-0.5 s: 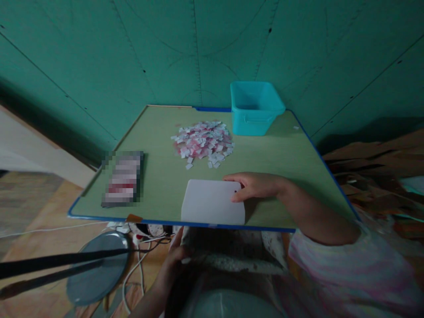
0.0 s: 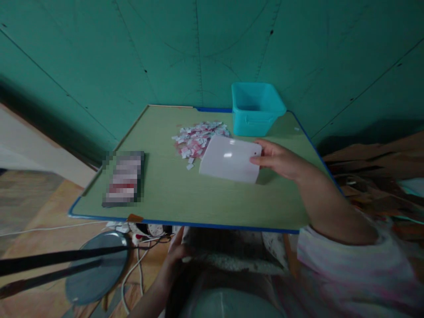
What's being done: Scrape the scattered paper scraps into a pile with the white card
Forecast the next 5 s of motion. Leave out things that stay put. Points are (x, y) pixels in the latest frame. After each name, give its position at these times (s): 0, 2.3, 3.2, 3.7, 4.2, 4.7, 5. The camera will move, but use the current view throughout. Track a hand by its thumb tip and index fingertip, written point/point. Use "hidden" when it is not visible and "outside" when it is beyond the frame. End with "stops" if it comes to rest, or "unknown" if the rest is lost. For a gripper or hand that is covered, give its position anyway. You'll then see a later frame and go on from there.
white plastic card: (231, 159) (232, 153) (225, 152) (224, 153) (224, 156) (227, 146) (233, 154)
right hand: (250, 162)/(246, 151) (247, 154)/(248, 152) (235, 144)/(235, 145) (235, 146)/(234, 147) (237, 149)/(235, 146) (244, 142)/(243, 139) (245, 144)/(248, 146)

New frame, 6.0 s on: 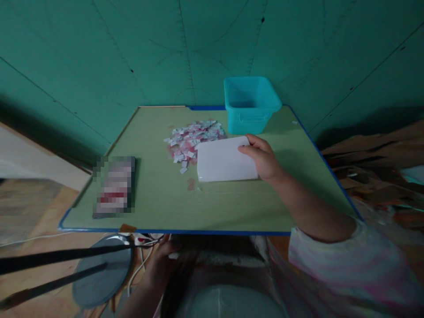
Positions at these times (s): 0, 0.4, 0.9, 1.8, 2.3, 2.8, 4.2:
white plastic card: (227, 159) (214, 167) (225, 164) (223, 166) (219, 159) (206, 168) (202, 198)
right hand: (239, 149)/(240, 150) (228, 158)/(230, 159) (236, 152)/(237, 150) (233, 153)/(235, 153) (232, 151)/(232, 148) (220, 164)/(220, 162) (218, 196)/(220, 191)

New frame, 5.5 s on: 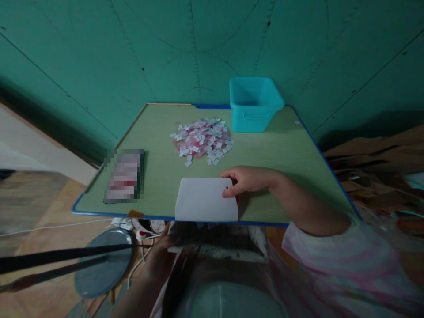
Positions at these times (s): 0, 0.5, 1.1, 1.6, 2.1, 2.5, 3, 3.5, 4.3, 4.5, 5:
white plastic card: (207, 200) (204, 190) (216, 142) (224, 144) (223, 146) (222, 153) (223, 157) (224, 158) (235, 132) (242, 128) (229, 138)
pink paper scrap: hidden hidden hidden hidden hidden (195, 171) (201, 180) (201, 194) stops
left hand: (172, 236)/(170, 234) (180, 238)/(179, 224) (179, 239)/(176, 228) (182, 242)/(181, 225) (180, 242)/(172, 240) (184, 235)/(179, 228) (184, 227)/(180, 223) (184, 232)/(184, 218) (181, 235)/(181, 217) (183, 235)/(177, 232) (184, 232)/(182, 221)
right hand: (225, 199)/(222, 193) (223, 191)/(221, 186) (235, 142)/(233, 141) (238, 138)/(242, 144) (238, 139)/(241, 144) (234, 144)/(237, 150) (235, 145)/(240, 152) (235, 144)/(235, 147) (252, 127)/(251, 127) (259, 124)/(259, 123) (241, 136)/(241, 134)

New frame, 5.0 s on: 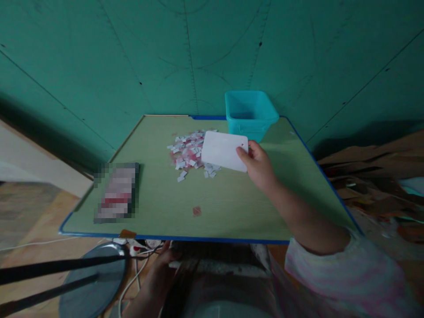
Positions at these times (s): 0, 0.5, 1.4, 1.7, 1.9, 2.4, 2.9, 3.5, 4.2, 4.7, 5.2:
white plastic card: (225, 151) (225, 155) (231, 156) (222, 167) (226, 162) (204, 193) (204, 198) (212, 211) (212, 217) (227, 147) (239, 149)
pink paper scrap: (197, 211) (197, 211) (197, 211) (197, 211) (197, 211) (197, 211) (197, 211) (198, 232) hidden hidden hidden
pink paper scrap: hidden hidden (200, 180) (203, 202) (207, 215) (207, 215) (207, 215) (213, 234) hidden hidden hidden
right hand: (237, 149)/(237, 147) (236, 151)/(237, 152) (243, 148)/(246, 152) (234, 156)/(236, 157) (237, 154)/(239, 154) (219, 192)/(220, 183) (220, 196)/(218, 189) (228, 209)/(226, 200) (231, 216)/(221, 207) (237, 153)/(236, 146) (249, 149)/(247, 146)

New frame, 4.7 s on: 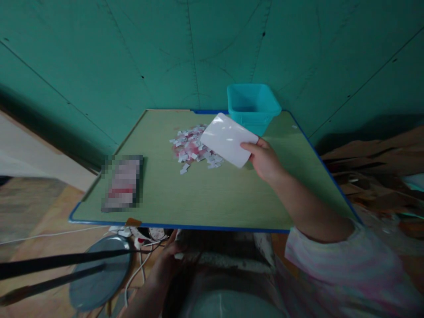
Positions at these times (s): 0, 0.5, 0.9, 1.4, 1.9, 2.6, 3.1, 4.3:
white plastic card: (229, 140) (241, 142) (239, 147) (237, 153) (238, 152) (239, 152) (236, 155) (236, 157)
right hand: (240, 145)/(238, 138) (251, 141)/(249, 138) (252, 142)/(249, 140) (249, 146)/(248, 146) (250, 146)/(249, 145) (249, 146)/(248, 145) (248, 149)/(246, 147) (247, 150)/(246, 147)

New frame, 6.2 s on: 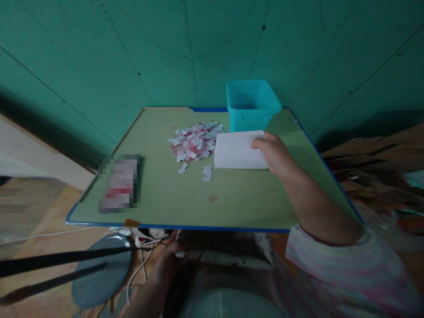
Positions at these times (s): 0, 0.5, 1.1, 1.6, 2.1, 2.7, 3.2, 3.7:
white plastic card: (241, 150) (233, 155) (230, 157) (221, 163) (227, 158) (217, 169) (230, 157) (224, 162)
right hand: (251, 144)/(250, 142) (244, 149)/(240, 145) (241, 152)/(236, 147) (234, 160)/(227, 153) (238, 155)/(231, 149) (231, 165)/(223, 159) (241, 153)/(235, 148) (236, 160)/(229, 153)

